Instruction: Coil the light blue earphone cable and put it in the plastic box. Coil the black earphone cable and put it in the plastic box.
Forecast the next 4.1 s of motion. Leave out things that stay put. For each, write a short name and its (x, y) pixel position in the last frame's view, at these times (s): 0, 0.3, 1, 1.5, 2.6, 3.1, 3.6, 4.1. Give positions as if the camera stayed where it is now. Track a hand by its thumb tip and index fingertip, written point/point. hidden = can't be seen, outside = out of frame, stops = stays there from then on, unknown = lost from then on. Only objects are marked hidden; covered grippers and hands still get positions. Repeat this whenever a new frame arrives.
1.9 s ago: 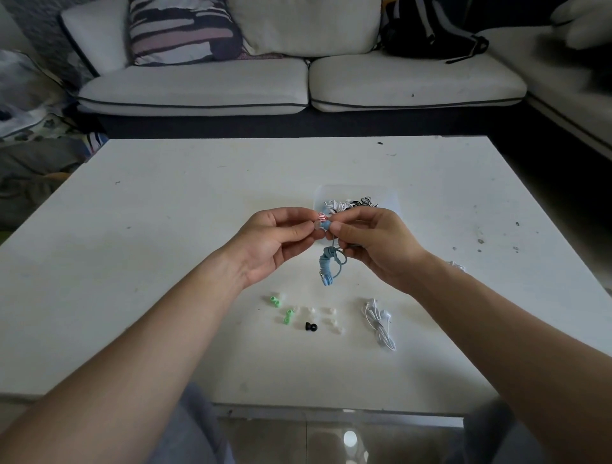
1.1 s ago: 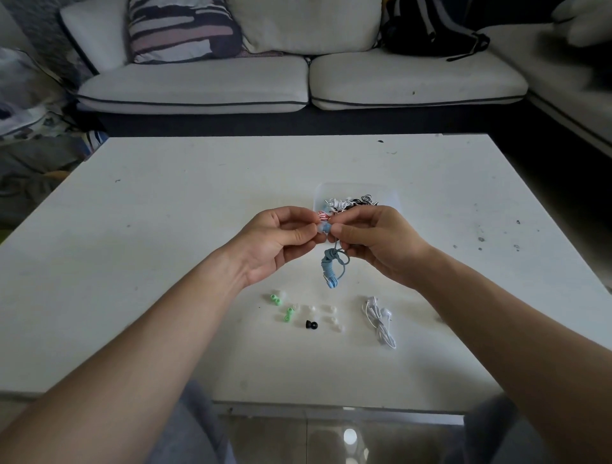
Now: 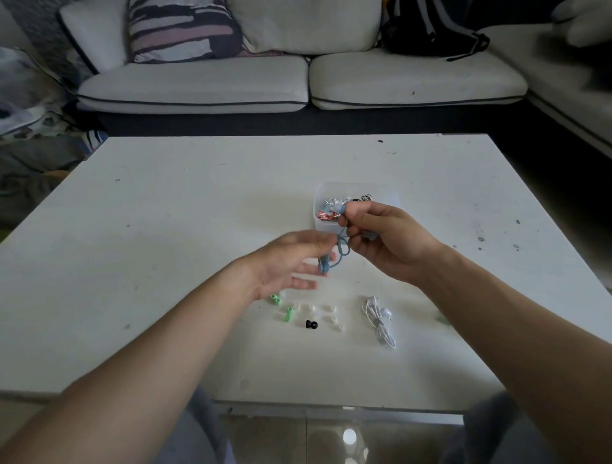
light blue earphones: (333, 249) (337, 231) (345, 175) (375, 210) (361, 205) stops
black earphones: hidden hidden (449, 273) (449, 273) (452, 274) (441, 237) (392, 222) (365, 235)
tightly wound white earphones: hidden hidden hidden hidden hidden (469, 244) (409, 274) (409, 274)
left hand: (337, 241)/(339, 246) (333, 242)/(338, 239) (342, 180)/(344, 176) (367, 214)/(361, 210) (431, 285)/(437, 267) (409, 267)/(412, 254) (374, 232)/(393, 221) (339, 243)/(336, 230)
right hand: (347, 214)/(342, 216) (365, 201)/(355, 203) (381, 163)/(375, 167) (379, 190)/(375, 199) (445, 275)/(444, 274) (446, 210)/(444, 220) (405, 201)/(398, 208) (365, 219)/(362, 222)

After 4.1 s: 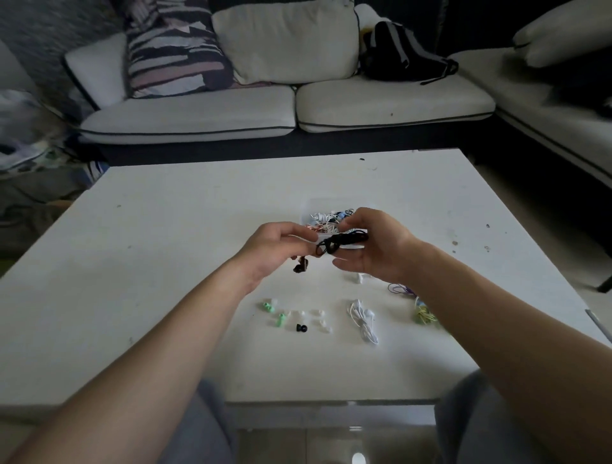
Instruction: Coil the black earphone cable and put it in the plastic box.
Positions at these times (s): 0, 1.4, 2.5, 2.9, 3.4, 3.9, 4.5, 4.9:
black earphones: (339, 241) (341, 288) (353, 274) (347, 284) (339, 282) stops
black ear tip: (298, 328) (298, 328) (301, 278) (303, 257) (305, 246) stops
left hand: (319, 250)/(317, 239) (311, 240)/(317, 246) (288, 318)/(298, 316) (297, 260)/(303, 254) (302, 251)/(301, 241) stops
right hand: (340, 228)/(338, 231) (321, 245)/(315, 248) (343, 228)/(341, 230) (325, 243)/(325, 241) (314, 244)/(318, 242) stops

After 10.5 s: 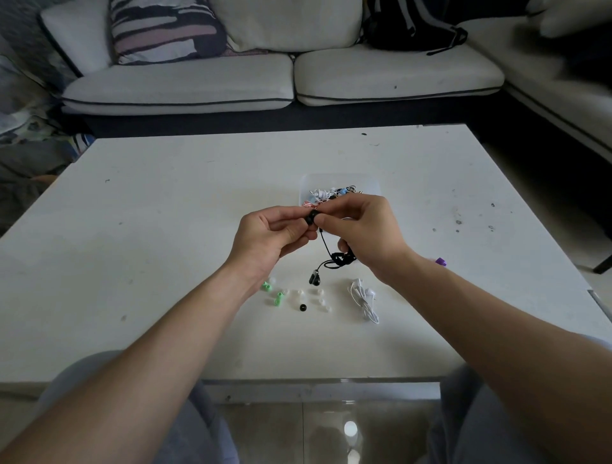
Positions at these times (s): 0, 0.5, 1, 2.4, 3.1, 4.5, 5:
black earphones: (340, 257) (343, 257) (337, 253) (346, 239) (344, 244) (336, 253) (344, 246)
black ear tip: (310, 219) (310, 218) (311, 212) (315, 199) (314, 203) (314, 207) (317, 202)
left hand: (303, 225)/(310, 213) (303, 225)/(310, 213) (303, 220)/(307, 212) (307, 204)/(315, 190) (309, 210)/(312, 196) (309, 215)/(313, 206) (309, 210)/(314, 198)
right hand: (319, 218)/(319, 214) (319, 218)/(319, 214) (321, 212)/(321, 208) (330, 195)/(328, 191) (327, 201)/(327, 198) (323, 209)/(323, 206) (326, 203)/(327, 198)

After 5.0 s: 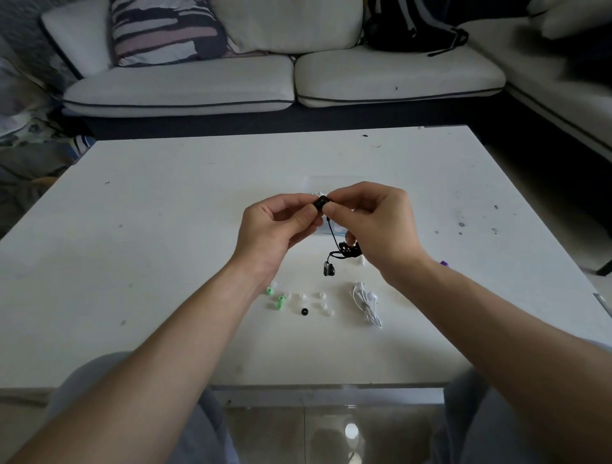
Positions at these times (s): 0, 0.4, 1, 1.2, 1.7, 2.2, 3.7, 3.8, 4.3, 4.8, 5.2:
black earphones: (346, 250) (344, 258) (347, 259) (347, 259) (347, 268) (353, 259) (353, 253) (354, 251) (348, 267) (349, 271) (344, 267)
black ear tip: (318, 205) (316, 209) (319, 215) (318, 217) hidden hidden hidden hidden hidden hidden hidden
left hand: (311, 213)/(316, 201) (309, 213)/(313, 205) (312, 218)/(315, 214) (312, 222)/(314, 218) (314, 222)/(314, 224) (318, 308)/(304, 302) (323, 254)/(324, 260) (320, 247)/(319, 255) (307, 224)/(308, 233) (308, 230)/(309, 230) (310, 238)/(312, 237)
right hand: (328, 206)/(330, 202) (325, 212)/(325, 210) (326, 218)/(325, 207) (325, 222)/(322, 212) (323, 229)/(314, 222) (339, 209)/(339, 213) (339, 205)/(336, 209) (341, 202)/(339, 206) (344, 221)/(342, 224) (325, 215)/(332, 228) (330, 207)/(337, 218)

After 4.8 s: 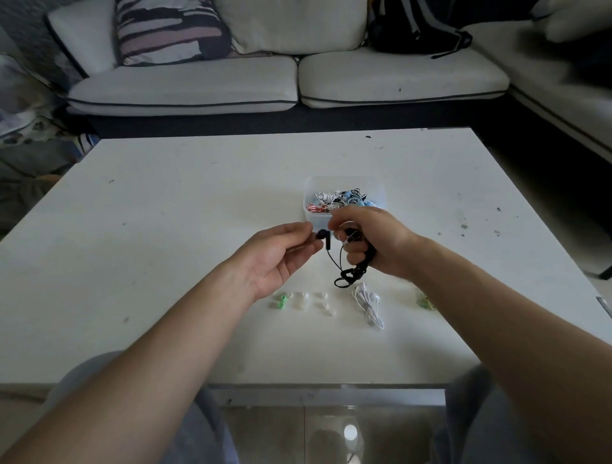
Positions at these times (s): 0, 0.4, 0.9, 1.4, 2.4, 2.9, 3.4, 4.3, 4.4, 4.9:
black earphones: (352, 272) (347, 267) (348, 244) (345, 254) (346, 257) (347, 256) (347, 257) (340, 264) stops
left hand: (311, 230)/(312, 230) (313, 238)/(315, 237) (335, 253)/(342, 257) (313, 230)/(324, 237) (313, 230)/(312, 215) (312, 224)/(314, 212) (312, 228)/(315, 214) (316, 222)/(319, 210) (317, 222)/(319, 210) (317, 225)/(317, 215)
right hand: (328, 216)/(335, 229) (333, 207)/(341, 219) (360, 179)/(364, 194) (313, 238)/(320, 235) (328, 212)/(323, 225) (330, 211)/(322, 224) (329, 211)/(323, 224) (331, 209)/(330, 221) (332, 209)/(330, 222) (329, 214)/(323, 222)

